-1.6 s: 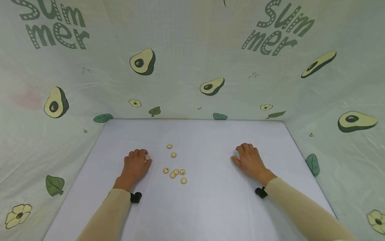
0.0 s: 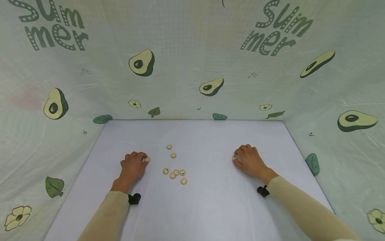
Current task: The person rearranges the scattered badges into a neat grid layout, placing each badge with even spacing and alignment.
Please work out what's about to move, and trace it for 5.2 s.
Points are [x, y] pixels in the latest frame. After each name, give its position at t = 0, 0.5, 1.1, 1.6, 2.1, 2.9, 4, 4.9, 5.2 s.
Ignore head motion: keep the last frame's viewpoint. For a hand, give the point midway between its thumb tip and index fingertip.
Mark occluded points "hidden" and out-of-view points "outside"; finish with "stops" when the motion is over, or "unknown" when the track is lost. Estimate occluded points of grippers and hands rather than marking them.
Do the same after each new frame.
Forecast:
round cream badge with dark mark: [235, 157] [234, 158] [228, 139] [220, 139] [217, 139] stops
right hand: [237, 158] [237, 159] [231, 141] [222, 140] [219, 140] [218, 140] [197, 164] [184, 182] [184, 184]

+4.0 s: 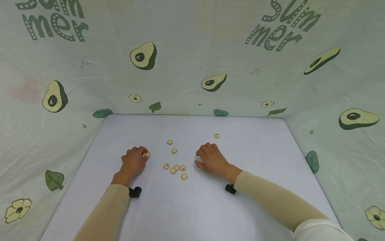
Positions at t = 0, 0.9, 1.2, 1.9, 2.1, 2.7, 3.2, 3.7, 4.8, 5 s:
round cream badge: [184, 176] [184, 176] [183, 176] [187, 175] [187, 175] [190, 173] stops
right hand: [198, 160] [185, 178] [185, 180] [188, 178] [188, 177] [191, 175] [193, 174] stops

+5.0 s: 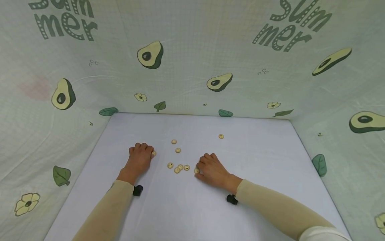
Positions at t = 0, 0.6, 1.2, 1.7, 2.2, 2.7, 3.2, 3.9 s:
round cream badge: [196, 171] [196, 171] [209, 149] [218, 137] [211, 134] [208, 134] [208, 135] hidden
right hand: [198, 173] [198, 174] [212, 151] [222, 138] [214, 135] [211, 135] [210, 135] [207, 142]

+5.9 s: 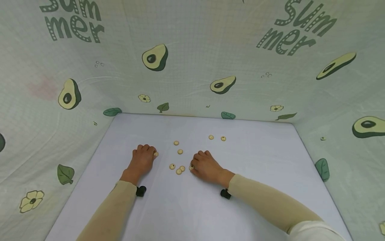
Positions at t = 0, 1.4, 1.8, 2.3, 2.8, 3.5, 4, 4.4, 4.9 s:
round cream badge with dark mark: [191, 168] [202, 146] [210, 137] [199, 135] stops
right hand: [193, 170] [204, 148] [212, 138] [202, 136] [201, 136] [200, 135] [197, 140] [189, 155] [183, 169]

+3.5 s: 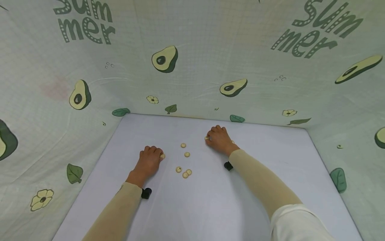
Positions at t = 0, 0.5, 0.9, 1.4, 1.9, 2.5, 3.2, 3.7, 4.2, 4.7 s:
round cream badge: [189, 172] [189, 172] [189, 172] [189, 172] [191, 171] [192, 172] [192, 172] [208, 156] [232, 150] [234, 153]
right hand: [209, 138] [205, 143] [197, 159] [190, 173] [192, 174] [193, 175] [193, 176] [210, 158] [235, 153] [238, 155]

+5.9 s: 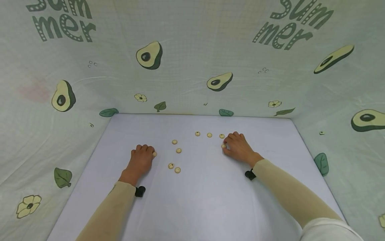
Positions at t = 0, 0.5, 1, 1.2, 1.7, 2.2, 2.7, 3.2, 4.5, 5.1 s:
round cream badge: [177, 170] [177, 170] [177, 170] [177, 170] [177, 170] [178, 169] [179, 168] [179, 169] [215, 146] [214, 145]
right hand: [226, 147] [226, 147] [212, 147] [202, 151] [180, 167] [179, 173] [179, 169] [179, 171] [218, 148] [217, 146]

